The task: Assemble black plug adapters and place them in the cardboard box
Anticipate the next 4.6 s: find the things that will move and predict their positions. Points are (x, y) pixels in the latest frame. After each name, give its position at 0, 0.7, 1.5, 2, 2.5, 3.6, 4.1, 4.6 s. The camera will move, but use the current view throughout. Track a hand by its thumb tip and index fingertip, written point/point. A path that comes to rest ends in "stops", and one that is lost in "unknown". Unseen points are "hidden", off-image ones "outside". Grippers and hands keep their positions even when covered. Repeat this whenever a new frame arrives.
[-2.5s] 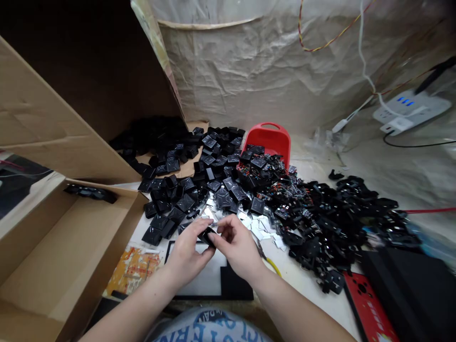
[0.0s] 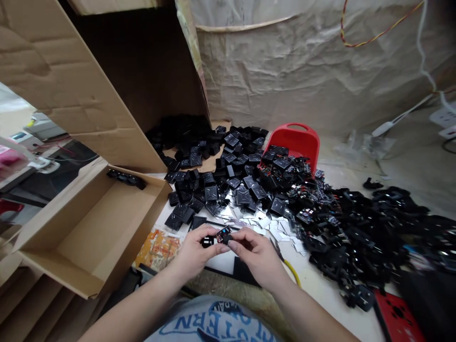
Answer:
black adapter housing: (207, 241) (213, 244) (222, 241) (225, 243) (225, 242) (238, 255) (239, 245) (225, 247)
small circuit board: (224, 235) (229, 237) (241, 234) (235, 238) (236, 237) hidden hidden hidden
left hand: (230, 247)/(225, 240) (226, 242)/(229, 242) (225, 252)/(231, 225) (227, 252)/(232, 230) (229, 249)/(231, 228) (235, 258)/(248, 243) (243, 252)/(246, 233) (238, 232)/(235, 236)
right hand: (229, 242)/(227, 242) (238, 234)/(237, 238) (250, 232)/(252, 241) (242, 236)/(244, 246) (243, 237)/(243, 248) (243, 249)/(234, 231) (268, 204)/(269, 195) (243, 232)/(238, 225)

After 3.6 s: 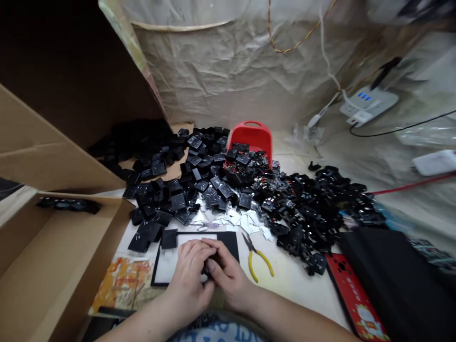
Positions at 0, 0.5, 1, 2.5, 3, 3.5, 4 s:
black adapter housing: (207, 267) (209, 253) (194, 261) (200, 264) (192, 254) (95, 216) (106, 211)
black adapter cover: hidden hidden (206, 252) (203, 263) (197, 249) hidden hidden
left hand: (206, 270)/(216, 251) (213, 260)/(215, 239) (204, 243)/(203, 246) (196, 278)/(201, 242) (191, 268)/(193, 242) (95, 225)/(90, 210) (135, 216)/(141, 201)
right hand: (210, 260)/(201, 241) (235, 202)/(234, 194) (208, 241)/(204, 235) (209, 257)/(195, 247) (195, 241)/(189, 232) (194, 244)/(192, 226) (214, 242)/(210, 232)

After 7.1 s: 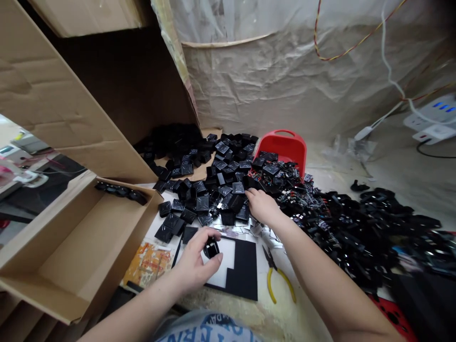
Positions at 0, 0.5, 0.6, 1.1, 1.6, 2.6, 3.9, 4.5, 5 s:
black adapter housing: (211, 248) (212, 255) (212, 255) (199, 255) (201, 263) (206, 258) (219, 258) (220, 259) (217, 272)
small circuit board: hidden (230, 234) (230, 236) (217, 238) (215, 251) (228, 253) (228, 250) (227, 253) hidden
left hand: (217, 255)/(220, 241) (221, 227)/(228, 245) (223, 234)/(226, 241) (217, 249)/(216, 246) (218, 257)/(217, 258) (221, 260)/(222, 252) (224, 267)/(227, 243) (222, 268)/(228, 244) (215, 279)/(228, 262)
right hand: (252, 202)/(244, 194) (240, 234)/(243, 238) (238, 242)/(238, 243) (231, 243)/(226, 243) (240, 274)/(231, 276) (233, 256)/(238, 259) (233, 250)/(233, 258) (231, 252)/(231, 261) (217, 267)/(210, 243)

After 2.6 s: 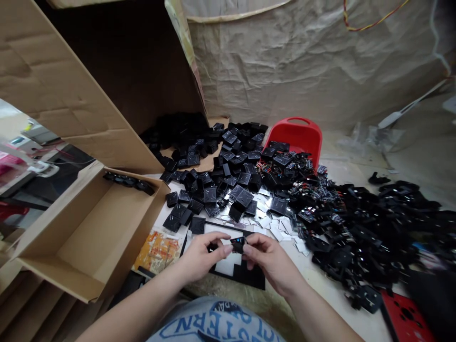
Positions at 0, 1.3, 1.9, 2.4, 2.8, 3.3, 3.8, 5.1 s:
black adapter housing: (214, 247) (228, 248) (229, 248) (227, 261) (204, 239) (214, 244) (221, 250) (227, 245)
black adapter cover: hidden hidden hidden hidden hidden (227, 239) (234, 248) (237, 240)
left hand: (230, 250)/(231, 242) (233, 257)/(236, 233) (231, 257)/(237, 234) (224, 268)/(238, 252) (212, 247)/(210, 226) (236, 255)/(225, 244) (224, 258)/(232, 236) (228, 257)/(231, 228)
right hand: (242, 246)/(247, 249) (244, 241)/(243, 248) (241, 242)/(241, 251) (227, 257)/(219, 233) (228, 204)/(223, 204) (237, 242)/(229, 233) (241, 242)/(227, 233) (232, 231)/(225, 229)

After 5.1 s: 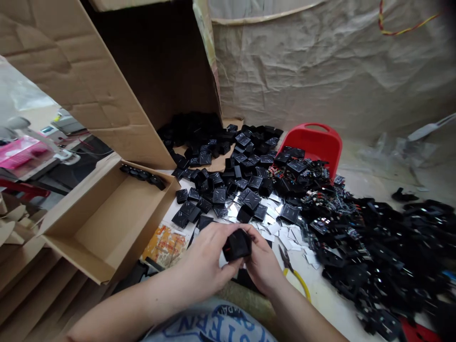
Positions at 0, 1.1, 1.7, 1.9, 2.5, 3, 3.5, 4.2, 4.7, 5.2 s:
black adapter housing: hidden hidden (199, 210) (217, 233) (234, 240) (231, 239) (231, 239) (230, 240) (232, 253) (219, 246)
small circuit board: hidden hidden hidden hidden hidden hidden hidden hidden (253, 246) (234, 236)
small silver metal plate: hidden hidden (272, 226) (277, 228) (245, 240) (244, 241) hidden hidden hidden hidden
left hand: (237, 258)/(243, 229) (177, 206)/(189, 194) (203, 215)/(205, 201) (217, 246)/(223, 222) (236, 248)/(239, 227) (231, 251)/(239, 221) (233, 246)/(240, 230) (232, 247)/(236, 230) (252, 244)/(251, 244) (236, 242)/(234, 241)
right hand: (242, 232)/(235, 230) (253, 233)/(248, 233) (274, 228)/(277, 228) (281, 224)/(279, 229) (250, 248)/(247, 254) (252, 242)/(251, 250) (241, 242)/(240, 247) (307, 195)/(311, 188) (264, 245)/(256, 235) (250, 277)/(243, 276)

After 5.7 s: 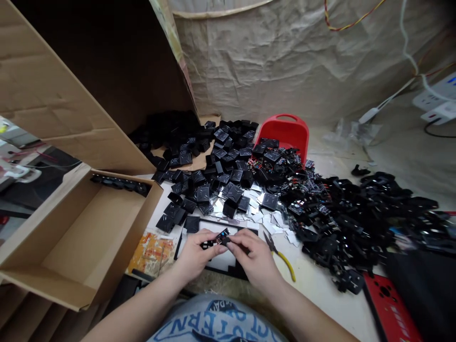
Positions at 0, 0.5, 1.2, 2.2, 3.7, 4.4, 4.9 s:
black adapter housing: (207, 244) (205, 244) (202, 245) (215, 244) (219, 248) (224, 234) (232, 239)
small circuit board: (223, 237) (217, 228) (221, 235) (232, 236) (225, 244) hidden hidden
left hand: (228, 247)/(226, 243) (214, 234)/(217, 232) (221, 247)/(223, 239) (215, 258)/(226, 228) (217, 256)/(231, 233) (230, 240)/(232, 219) (250, 246)/(242, 227)
right hand: (229, 243)/(224, 243) (234, 247)/(231, 244) (225, 240)/(233, 243) (242, 234)/(246, 244) (230, 244)/(218, 229) (305, 226)/(304, 227) (248, 239)/(247, 236)

